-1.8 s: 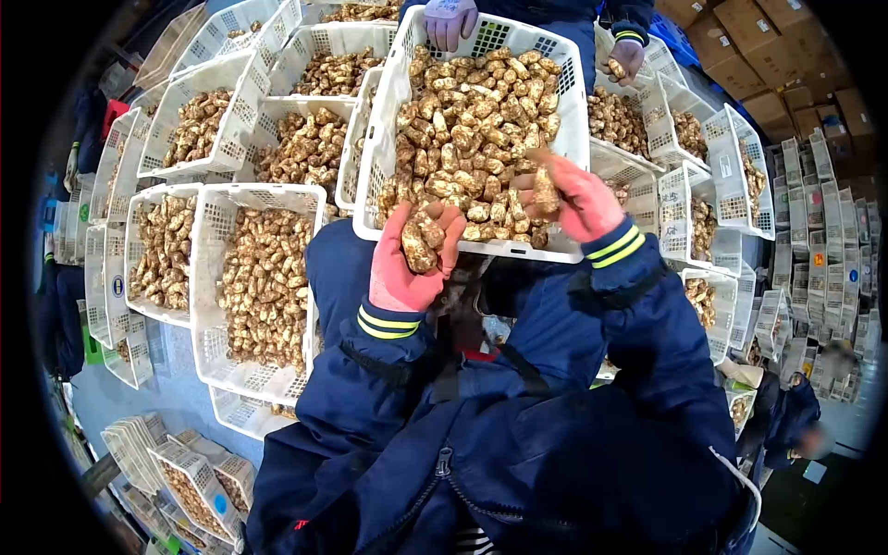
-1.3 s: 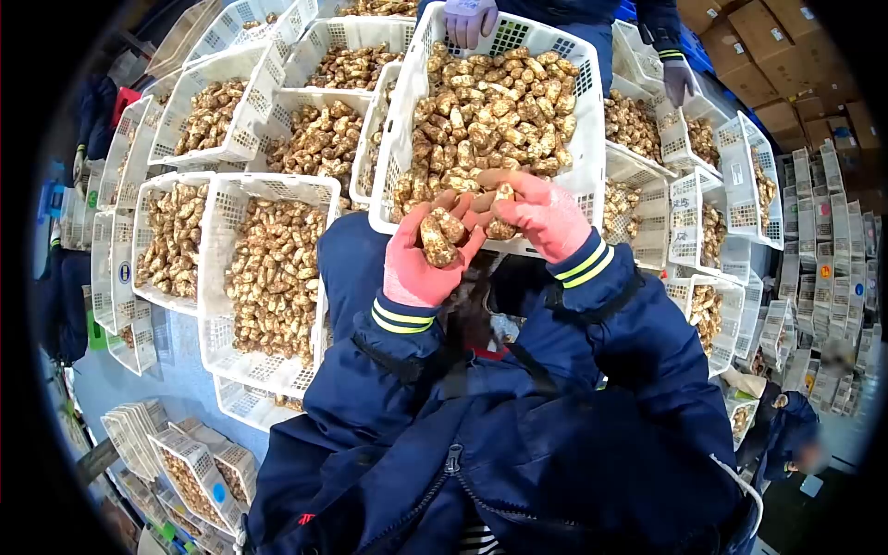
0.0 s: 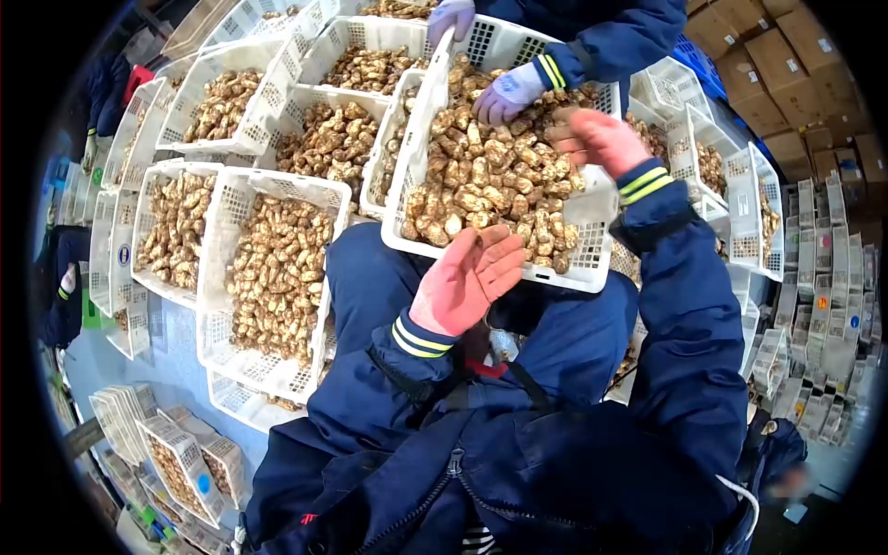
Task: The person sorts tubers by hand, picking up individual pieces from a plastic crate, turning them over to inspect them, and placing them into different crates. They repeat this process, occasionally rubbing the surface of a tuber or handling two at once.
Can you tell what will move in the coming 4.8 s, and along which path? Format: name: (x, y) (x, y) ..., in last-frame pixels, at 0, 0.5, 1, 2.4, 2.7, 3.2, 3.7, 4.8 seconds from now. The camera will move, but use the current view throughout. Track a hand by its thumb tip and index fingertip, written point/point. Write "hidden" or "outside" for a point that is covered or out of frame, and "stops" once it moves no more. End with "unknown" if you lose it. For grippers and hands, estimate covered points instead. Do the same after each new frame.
slender brown tuber: hidden hidden hidden (449, 266) (458, 277) (453, 289) (431, 285) (438, 279)
thick tan tuber: hidden hidden hidden (457, 163) (466, 225) (472, 248) (449, 251) (462, 238)
left hand: (463, 230)/(502, 227) (406, 221)/(440, 211) (431, 226)/(468, 223) (433, 223)/(455, 214) (451, 226)/(460, 209) (453, 245)/(468, 223) (413, 234)/(444, 230) (436, 227)/(446, 208)
right hand: (574, 113)/(559, 109) (447, 140)/(443, 134) (447, 163)/(448, 144) (477, 151)/(471, 149) (491, 226)/(482, 204) (467, 167)/(464, 162) (431, 189)/(431, 179) (486, 226)/(459, 190)

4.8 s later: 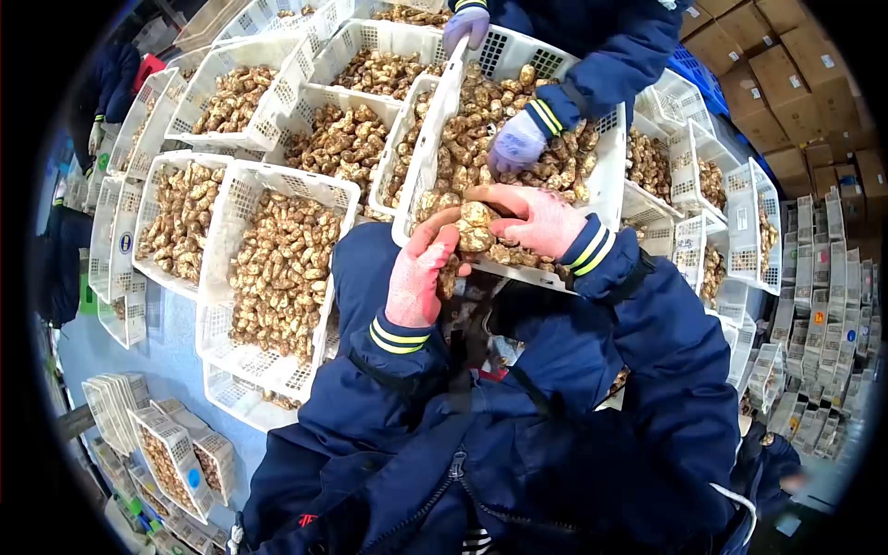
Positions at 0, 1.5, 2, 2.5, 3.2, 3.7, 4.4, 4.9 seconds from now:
slender brown tuber: (447, 277) (446, 278) (494, 289) (469, 274) stops
pale tan tuber: (476, 215) (572, 206) (572, 225) (572, 242) (592, 233) (585, 239) (605, 257) (610, 254)
left hand: (448, 226)/(456, 209) (451, 223)/(463, 217) (499, 243)/(510, 231) (477, 222)/(490, 218) (472, 224)/(488, 221) (470, 225)/(489, 224) (459, 219)/(483, 220) (458, 221)/(483, 224)
right hand: (496, 228)/(470, 192) (587, 200)/(566, 186) (636, 283)/(635, 259) (570, 251)/(565, 222) (598, 231)/(582, 214) (588, 230)/(576, 217) (618, 246)/(589, 219) (634, 226)/(606, 218)

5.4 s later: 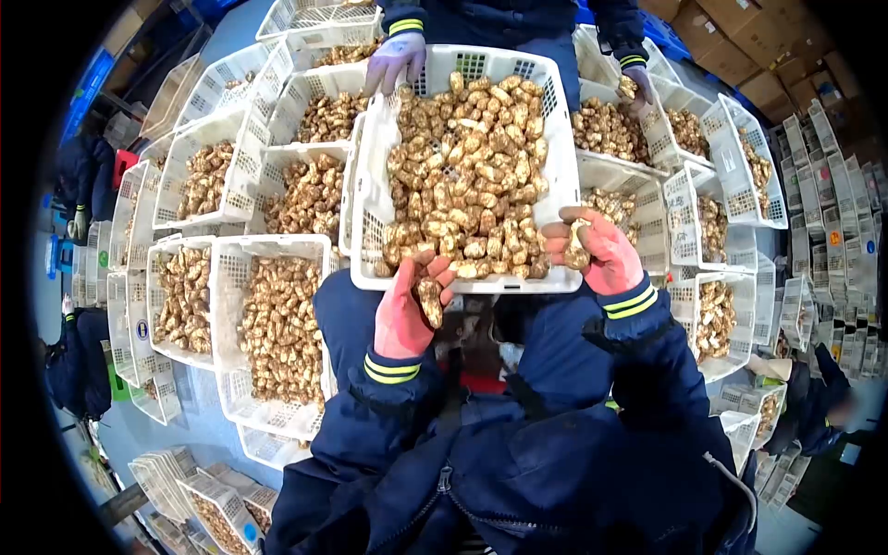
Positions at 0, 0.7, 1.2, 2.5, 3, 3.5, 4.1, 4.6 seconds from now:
pale tan tuber: (579, 243) (658, 232) hidden hidden hidden hidden hidden hidden
left hand: (402, 256)/(429, 252) (398, 257)/(425, 249) (389, 243)/(426, 228) (403, 261)/(433, 251) (433, 269)/(469, 275) (407, 277)/(442, 293) (397, 277)/(431, 270) (396, 272)/(430, 267)
right hand: (593, 224)/(561, 211) (667, 212)/(658, 201) (650, 152)/(644, 146) (627, 182)/(615, 168) (543, 106)/(532, 103) (400, 240)/(395, 223) (401, 206)/(397, 210) (398, 239)/(403, 230)

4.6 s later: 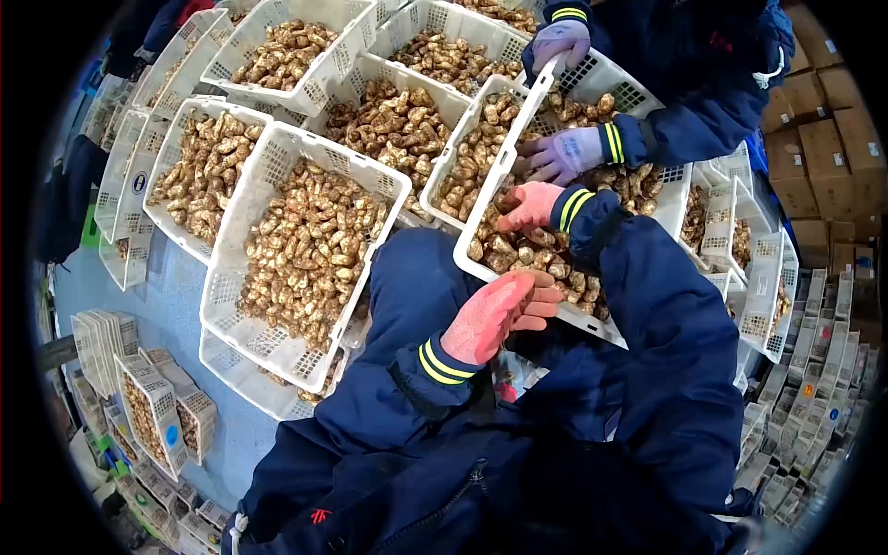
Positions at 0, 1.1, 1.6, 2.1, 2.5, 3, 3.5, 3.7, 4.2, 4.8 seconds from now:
brown tuber: hidden (581, 233) (541, 244) hidden hidden hidden hidden hidden hidden hidden
elongated tan tuber: hidden hidden hidden hidden hidden (489, 232) (482, 285) (485, 291) (502, 306) (521, 313)
mottled tan tuber: hidden hidden hidden hidden hidden hidden (501, 251) (501, 256) (524, 268) (539, 281)
knobby brown tuber: hidden hidden hidden hidden hidden hidden hidden (564, 198) (610, 229) (615, 272)
left hand: (523, 273)/(547, 279) (504, 235)/(522, 216) (524, 257)/(538, 252) (525, 276)/(553, 278) (515, 273)/(538, 270) (489, 241)/(503, 231) (471, 224)/(497, 222) (476, 226)/(501, 229) (495, 240)/(529, 241) (516, 249)/(560, 256)
right hand: (498, 223)/(499, 215) (598, 223)/(583, 214) (541, 269)/(530, 214) (551, 165)/(537, 157) (510, 221)/(516, 203) (535, 226)/(536, 208) (559, 209)/(564, 186) (557, 204)/(558, 191) (620, 244)/(597, 194) (637, 285)/(622, 238)

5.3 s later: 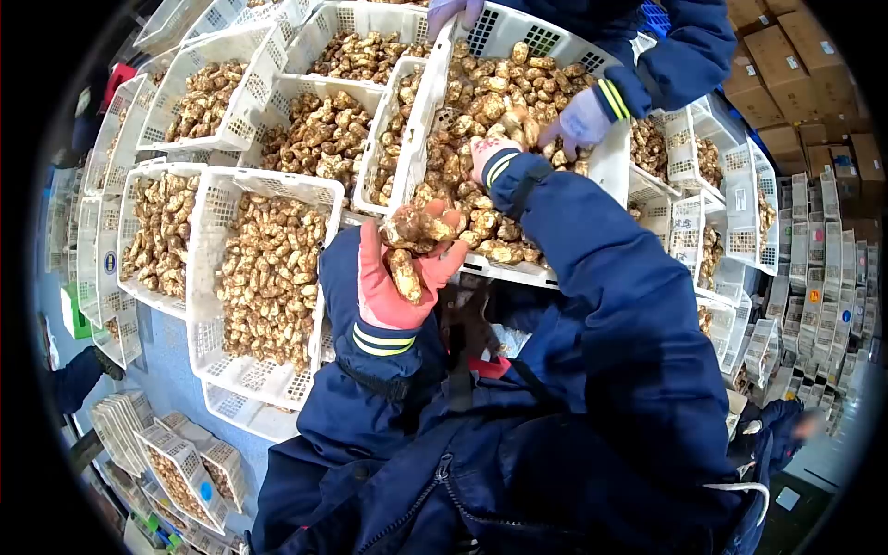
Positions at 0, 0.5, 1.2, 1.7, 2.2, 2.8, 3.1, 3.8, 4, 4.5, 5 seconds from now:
elongated tan tuber: (405, 275) (423, 281) (438, 287) (442, 285) (441, 292) (602, 259) (685, 159) hidden hidden hidden hidden
mottled tan tuber: (408, 233) (425, 241) (444, 250) (453, 248) (459, 276) (605, 252) (686, 157) hidden hidden hidden hidden
knobby brown tuber: (423, 222) (445, 220) (460, 235) hidden hidden hidden hidden hidden hidden hidden hidden
pale oval tuber: hidden (525, 183) (478, 224) (483, 237) (455, 253) (610, 244) (685, 151) hidden hidden hidden hidden
left hand: (362, 224)/(412, 198) (380, 220)/(431, 192) (425, 228)/(459, 209) (431, 227)/(465, 217) (438, 247)/(445, 215) (448, 232)/(491, 219) (484, 231)/(521, 230) (487, 256)/(530, 265) (459, 251)/(500, 253) (421, 224)/(446, 215) (402, 225)/(433, 212)
right hand: (471, 170)/(479, 145) (540, 178)/(505, 147) (457, 264)/(453, 185) (473, 273)/(472, 194) (447, 314)/(468, 209) (618, 266)/(608, 217) (678, 161)/(684, 152) (516, 175)/(516, 165) (499, 198)/(499, 178) (467, 177)/(463, 152) (474, 155)/(461, 137)

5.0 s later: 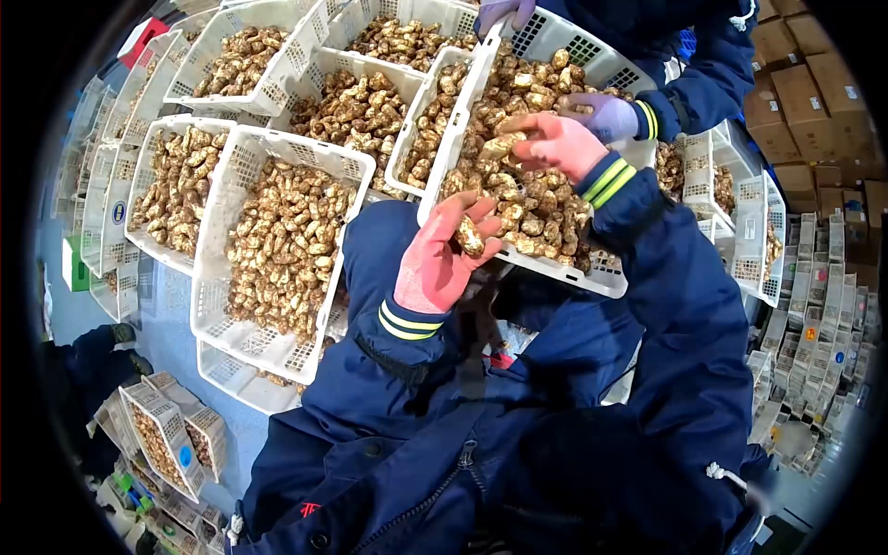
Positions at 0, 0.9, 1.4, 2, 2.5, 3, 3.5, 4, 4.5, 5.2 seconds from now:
oblong tan tuber: (468, 236) (449, 223) (469, 243) (464, 244) (469, 247) (483, 261) (472, 254) (487, 260) (490, 246) (565, 257)
oblong mottled tuber: (502, 144) (472, 204) (487, 226) (480, 226) (487, 229) (501, 244) (487, 236) (504, 243) (509, 259) (570, 266)
white-tipped tuber: hidden (516, 133) (542, 164) (544, 178) (702, 219) hidden hidden hidden hidden hidden
white-capped tuber: hidden hidden hidden hidden hidden hidden (555, 196) (590, 226) (533, 247) (568, 249)
left hand: (444, 200)/(473, 192) (409, 191)/(453, 173) (442, 203)/(476, 191) (441, 204)/(472, 192) (448, 205)/(477, 194) (472, 220)/(492, 203) (455, 210)/(479, 198) (476, 216)/(498, 210) (473, 211)/(512, 209) (544, 250)/(573, 244)
right hand: (516, 146)/(504, 128) (507, 147)/(499, 129) (545, 168)/(518, 141) (554, 161)/(529, 155) (725, 211)/(703, 191) (577, 227)/(562, 202) (558, 190)/(547, 184) (607, 221)/(576, 188) (547, 247)/(530, 206) (566, 281)/(579, 232)

